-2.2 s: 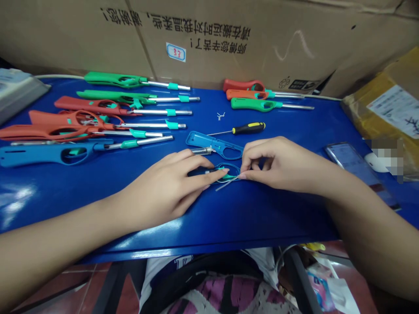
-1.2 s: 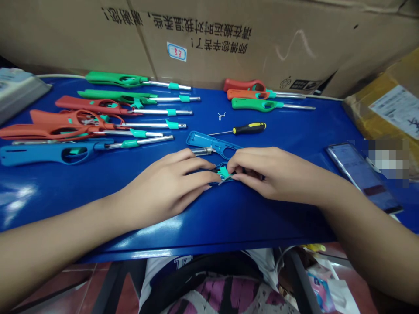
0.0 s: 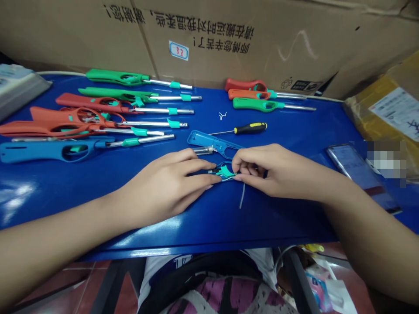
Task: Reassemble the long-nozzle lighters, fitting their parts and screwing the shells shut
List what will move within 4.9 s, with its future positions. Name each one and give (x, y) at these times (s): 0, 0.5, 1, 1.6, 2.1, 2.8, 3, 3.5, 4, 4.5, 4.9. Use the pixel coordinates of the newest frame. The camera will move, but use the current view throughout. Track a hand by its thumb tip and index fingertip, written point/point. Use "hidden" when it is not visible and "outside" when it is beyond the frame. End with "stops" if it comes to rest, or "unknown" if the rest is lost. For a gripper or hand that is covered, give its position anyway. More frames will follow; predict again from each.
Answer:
blue long-nozzle lighter body: (225, 173) (226, 172) (227, 173) (224, 172) (224, 172) (226, 172) (226, 172) (228, 172) (217, 174) (219, 171) (224, 173)
small lighter gas tank: (202, 151) (202, 151) (202, 151) (202, 151) (202, 151) (202, 151) (202, 151) (202, 151) (196, 150) (200, 150) (210, 168)
left hand: (209, 187)/(221, 180) (203, 186)/(230, 179) (206, 188)/(221, 182) (210, 187)/(220, 180) (211, 186)/(219, 178) (205, 185)/(226, 180) (206, 186)/(227, 179) (209, 185)/(225, 178) (203, 157)/(205, 147) (202, 152)/(204, 144) (210, 169)/(216, 170)
right hand: (236, 179)/(237, 178) (243, 174)/(241, 177) (249, 175)/(244, 178) (239, 180)/(232, 186) (239, 179)/(230, 179) (247, 172)/(240, 177) (245, 173)/(244, 181) (252, 176)/(245, 184) (235, 185)/(233, 183) (235, 175)/(235, 179) (232, 171)/(230, 175)

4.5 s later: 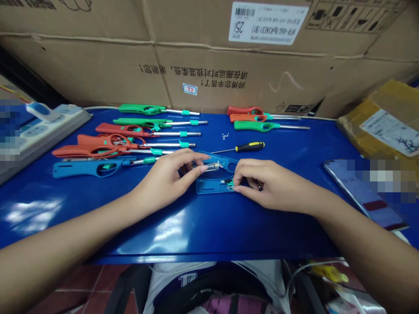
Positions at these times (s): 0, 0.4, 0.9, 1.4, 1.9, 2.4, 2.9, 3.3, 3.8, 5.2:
small lighter gas tank: (207, 167) (215, 182) (215, 183) (216, 185) (217, 186) (218, 188) (212, 185) (216, 184) (215, 184) (208, 188)
left hand: (208, 168)/(210, 162) (215, 183)/(220, 184) (216, 184)/(221, 184) (216, 184)/(223, 186) (217, 186)/(222, 187) (215, 189)/(224, 188) (217, 189)/(225, 183) (216, 186)/(222, 184) (216, 185)/(221, 184) (214, 192)/(223, 185)

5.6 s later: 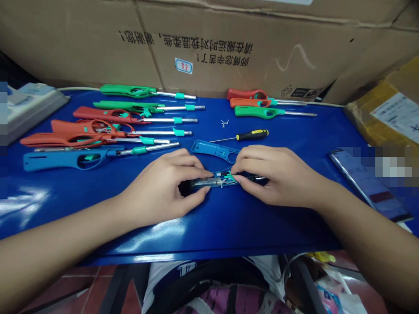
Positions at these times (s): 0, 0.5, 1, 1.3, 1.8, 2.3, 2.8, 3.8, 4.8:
blue long-nozzle lighter body: (228, 179) (225, 176) (226, 175) (226, 175) (226, 177) (230, 176) (232, 173) stops
small lighter gas tank: (205, 182) (202, 178) (201, 177) (200, 178) (201, 180) (203, 179) (205, 177) (208, 172) (209, 175)
left hand: (208, 187)/(216, 180) (211, 181)/(216, 179) (211, 179)/(215, 178) (210, 180)/(216, 177) (213, 185)/(215, 178) (213, 184)/(214, 177) (209, 182)/(225, 177) (202, 182)/(230, 178) (201, 184)/(231, 178)
right hand: (238, 176)/(233, 178) (226, 174)/(224, 169) (224, 172)/(225, 168) (225, 171)/(224, 168) (224, 172)/(226, 163) (237, 150)/(237, 153) (255, 171)/(261, 169) (254, 174)/(250, 178) (247, 175)/(251, 176)

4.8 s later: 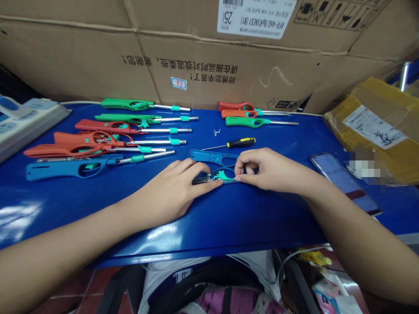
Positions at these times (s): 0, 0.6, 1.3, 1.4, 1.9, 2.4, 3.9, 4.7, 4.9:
blue long-nozzle lighter body: (224, 176) (227, 176) (228, 178) (227, 178) (224, 180) (217, 184) (215, 183) (214, 183) (213, 178)
blue lighter shell cover: (215, 158) (215, 158) (215, 158) (215, 158) (219, 159) (214, 175) (213, 181) (212, 181) (211, 176)
left hand: (195, 188)/(222, 182) (196, 187)/(223, 182) (205, 189)/(223, 179) (206, 188)/(220, 173) (198, 171)/(210, 154) (204, 187)/(207, 171) (205, 190)/(208, 178) (202, 190)/(205, 177) (201, 183)/(206, 170)
right hand: (237, 179)/(240, 179) (244, 176)/(243, 174) (234, 167)/(228, 165) (235, 167)/(233, 165) (236, 151)/(238, 156) (225, 184)/(221, 167) (228, 187)/(225, 174) (227, 187)/(222, 175) (227, 182)/(221, 175)

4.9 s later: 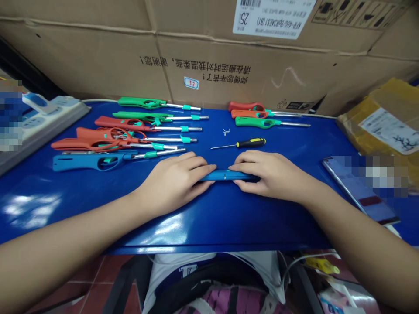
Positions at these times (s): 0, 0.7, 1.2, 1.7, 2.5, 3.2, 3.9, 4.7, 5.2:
blue long-nozzle lighter body: (223, 176) (224, 168) (221, 168) (222, 173) (223, 161) (221, 154) (233, 177) (239, 183) (240, 183)
blue lighter shell cover: (222, 174) (223, 166) (219, 166) (220, 171) (222, 161) (219, 155) (231, 176) (237, 182) (238, 182)
black and yellow screwdriver: (246, 144) (246, 144) (246, 144) (246, 144) (246, 144) (246, 144) (250, 140) (262, 130) (261, 131)
left hand: (211, 180)/(216, 168) (207, 175)/(209, 167) (212, 156)/(215, 168) (221, 180)/(226, 172) (213, 165)/(217, 158) (207, 150)/(206, 155) (210, 183)/(217, 167) (218, 193)/(223, 177) (218, 193)/(224, 178)
right hand: (237, 181)/(230, 174) (243, 172)/(237, 170) (236, 177)/(223, 159) (232, 179)/(223, 179) (243, 165)/(241, 167) (268, 136)/(261, 136) (256, 146)/(252, 141) (264, 131)/(264, 132) (263, 133)/(263, 132)

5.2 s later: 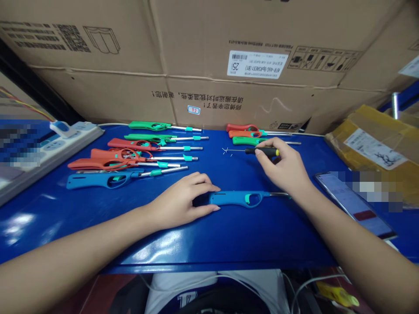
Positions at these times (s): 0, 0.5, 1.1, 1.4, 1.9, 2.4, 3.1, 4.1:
black and yellow screwdriver: (255, 151) (261, 152) (252, 164) (252, 166) (244, 170) (222, 182) (230, 182) (233, 180)
tiny silver screw: hidden (222, 155) (213, 179) (213, 182) (209, 184) (211, 193) (213, 200) (217, 197)
left hand: (219, 209)/(224, 194) (223, 212)/(224, 190) (215, 184)/(216, 182) (215, 187)/(216, 185) (211, 187)/(211, 187) (215, 195)/(215, 196) (220, 215)/(226, 194) (218, 199)/(223, 200)
right hand: (257, 153)/(257, 151) (270, 146)/(270, 147) (261, 157)/(260, 156) (261, 158)/(259, 157) (250, 165)/(251, 158) (208, 171)/(222, 172) (233, 153)/(240, 172) (242, 144)/(245, 165)

